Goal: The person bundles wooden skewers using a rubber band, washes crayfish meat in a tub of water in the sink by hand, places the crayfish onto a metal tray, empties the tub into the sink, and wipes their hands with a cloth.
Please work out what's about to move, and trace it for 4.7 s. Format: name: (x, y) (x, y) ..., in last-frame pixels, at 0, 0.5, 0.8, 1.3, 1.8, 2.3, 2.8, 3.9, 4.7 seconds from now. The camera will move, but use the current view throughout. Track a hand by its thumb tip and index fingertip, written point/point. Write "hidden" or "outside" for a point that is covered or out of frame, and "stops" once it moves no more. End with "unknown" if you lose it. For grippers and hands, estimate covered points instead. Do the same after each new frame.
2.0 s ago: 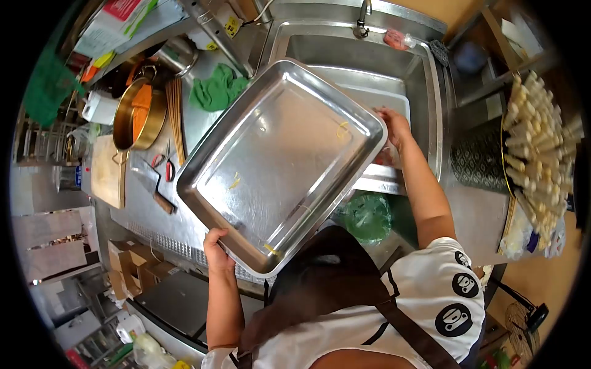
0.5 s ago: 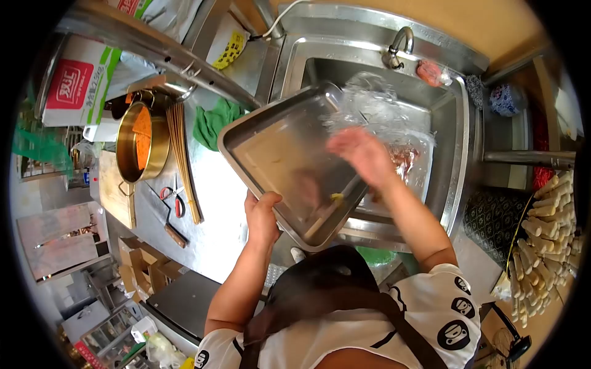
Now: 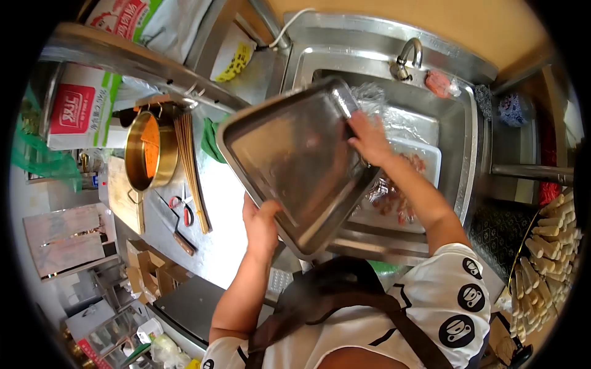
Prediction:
rectangular metal tray: (295, 164) (300, 147) (298, 136) (310, 134) (288, 126) hidden hidden (232, 211) (229, 200)
red crayfish meat: (395, 189) (395, 189) (395, 189) (395, 189) (395, 189) (395, 189) (395, 189) (395, 189) (378, 183)
left hand: (276, 203)/(270, 181) (286, 194)/(279, 176) (282, 185)/(275, 167) (276, 225)/(273, 203) (186, 248)/(182, 223) unknown
right hand: (353, 138)/(354, 118) (399, 156)/(390, 155) (328, 185)/(326, 186) (390, 150)/(410, 127) (422, 243)/(478, 189) unknown

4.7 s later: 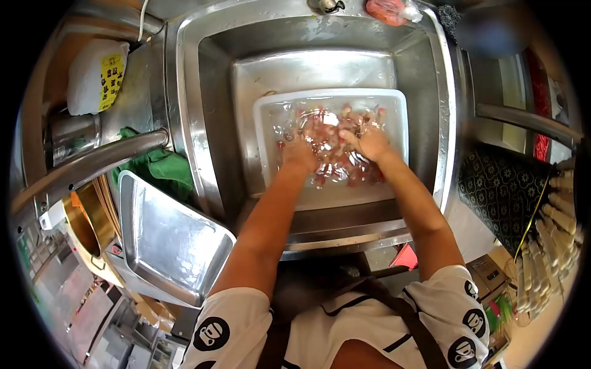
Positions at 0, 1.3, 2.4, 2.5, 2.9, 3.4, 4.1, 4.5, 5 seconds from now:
red crayfish meat: (332, 143) (185, 259) (196, 264) (196, 264) (196, 264) (184, 255) (190, 260) stops
left hand: (321, 160)/(308, 120) (191, 284)/(175, 267) (338, 168)/(334, 155) (333, 167)/(329, 155) (298, 207)/(295, 184) (187, 285)/(166, 269) (337, 177)/(323, 152) (335, 182)/(333, 171) (263, 239)/(255, 221)
right hand: (342, 133)/(354, 113) (176, 286)/(165, 265) (325, 155)/(322, 152) (324, 154)/(322, 151) (288, 182)/(287, 167) (185, 287)/(176, 265) (330, 157)/(329, 142) (326, 172)/(324, 168) (246, 218)/(244, 201)

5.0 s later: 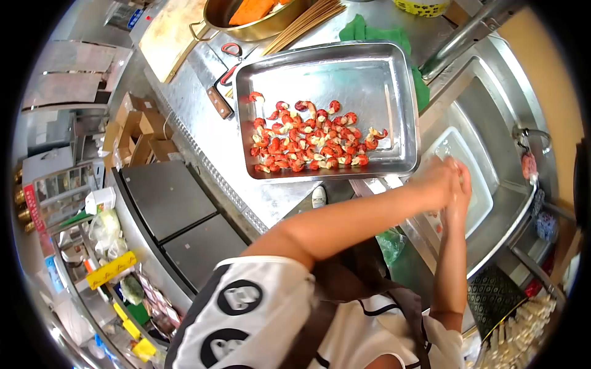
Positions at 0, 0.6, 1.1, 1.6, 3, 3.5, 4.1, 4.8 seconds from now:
small white shrimp piece: hidden (342, 146) (342, 146) (342, 146) (341, 138) (220, 175) (190, 348) hidden
left hand: (445, 189)/(448, 176) (445, 190)/(459, 173) (429, 196)/(431, 183) (434, 200)/(432, 198) (354, 145)/(357, 138) (231, 174)/(230, 167) (190, 344)/(191, 345) (207, 274)/(195, 265)
right hand: (449, 170)/(450, 161) (458, 182)/(461, 176) (443, 214)/(444, 213) (435, 190)/(432, 186) (464, 188)/(471, 187) (419, 172)/(422, 169) (331, 235)/(329, 229) (355, 133)/(357, 122)

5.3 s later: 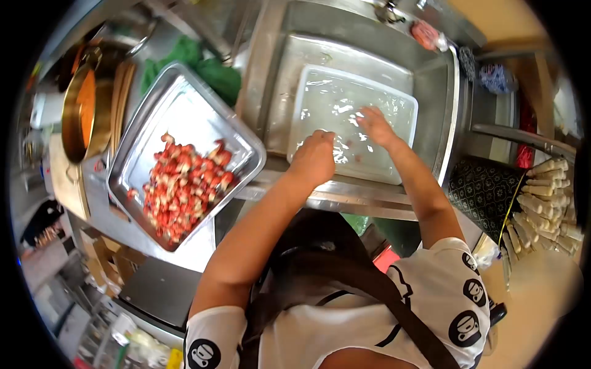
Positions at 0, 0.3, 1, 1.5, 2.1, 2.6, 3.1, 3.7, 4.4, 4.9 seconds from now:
left hand: (330, 153)/(332, 138) (334, 154)/(335, 137) (294, 188)/(294, 165) (241, 216)/(235, 195) (206, 248)/(203, 236) (226, 253)/(220, 241) (226, 327)/(218, 319) (293, 361)/(289, 360) (232, 335)/(222, 329) (233, 279)/(225, 267)
right hand: (361, 119)/(363, 110) (349, 152)/(348, 148) (321, 145)/(325, 141) (318, 132)/(319, 138) (343, 146)/(345, 133) (317, 137)/(316, 137) (215, 212)/(205, 182) outside (329, 198)/(337, 181) (340, 174)/(335, 161)

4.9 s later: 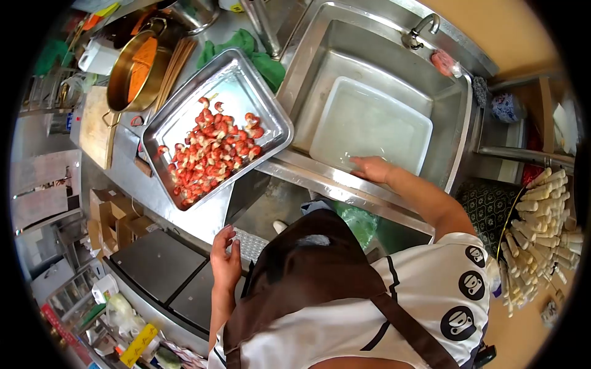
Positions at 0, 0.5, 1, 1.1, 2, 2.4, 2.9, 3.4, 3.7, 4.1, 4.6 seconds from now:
rectangular metal tray: (216, 129) (216, 129) (216, 129) (216, 129) (216, 129) (216, 129) (217, 130) (235, 157) (313, 198) (416, 234) (458, 236)
white plastic tub: (371, 129) (371, 138) (370, 135) (373, 132) (456, 94) (412, 119) (363, 76) stops
red crayfish meat: (211, 152) (211, 152) (211, 152) (211, 152) (211, 152) (211, 152) (212, 154) (223, 182) (292, 204) (406, 238) (459, 237)
left hand: (236, 242)/(232, 229) (283, 187)/(285, 171) (262, 191)/(264, 176) (253, 195)/(256, 180) (208, 219)/(211, 207) (170, 204)/(150, 193) (172, 186)/(174, 188) (163, 206)/(165, 205) (223, 204)/(223, 202) (367, 258)/(363, 250) (345, 295)/(339, 279)
right hand: (354, 173)/(351, 162) (416, 143)/(425, 144) (420, 153)/(420, 149) (425, 148)/(425, 142) (478, 177)/(483, 190) (449, 159)/(457, 150) (299, 115)/(300, 114) (317, 179)/(321, 166) (367, 267)/(378, 262) (455, 279)/(455, 276) (458, 281)/(452, 284)

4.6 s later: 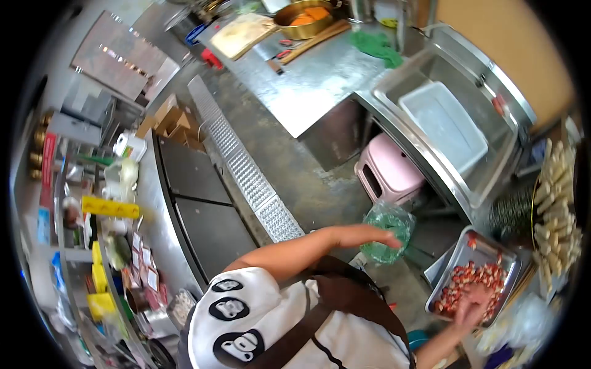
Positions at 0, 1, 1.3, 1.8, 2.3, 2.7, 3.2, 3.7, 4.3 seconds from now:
green cloth: (376, 48) (366, 41) (301, 97) (287, 102) (302, 97) (302, 97) (302, 97) (302, 97) (309, 98)
red and black scissors: (285, 48) (285, 48) (285, 48) (285, 48) (283, 51) (279, 38) (455, 55) hidden hidden
left hand: (384, 253)/(378, 245) (257, 156)/(255, 152) (273, 110)/(278, 113) (274, 86)/(284, 88) (278, 81)/(271, 81) (271, 85)/(266, 85) (279, 82)/(274, 81) (290, 81)/(281, 80) (301, 80)/(297, 78)
right hand: (482, 289)/(476, 292) (362, 49)/(365, 41) (297, 94)/(297, 92) (273, 67)/(271, 69) (281, 48)/(278, 38) (278, 39)/(271, 30) (455, 53)/(458, 30) unknown

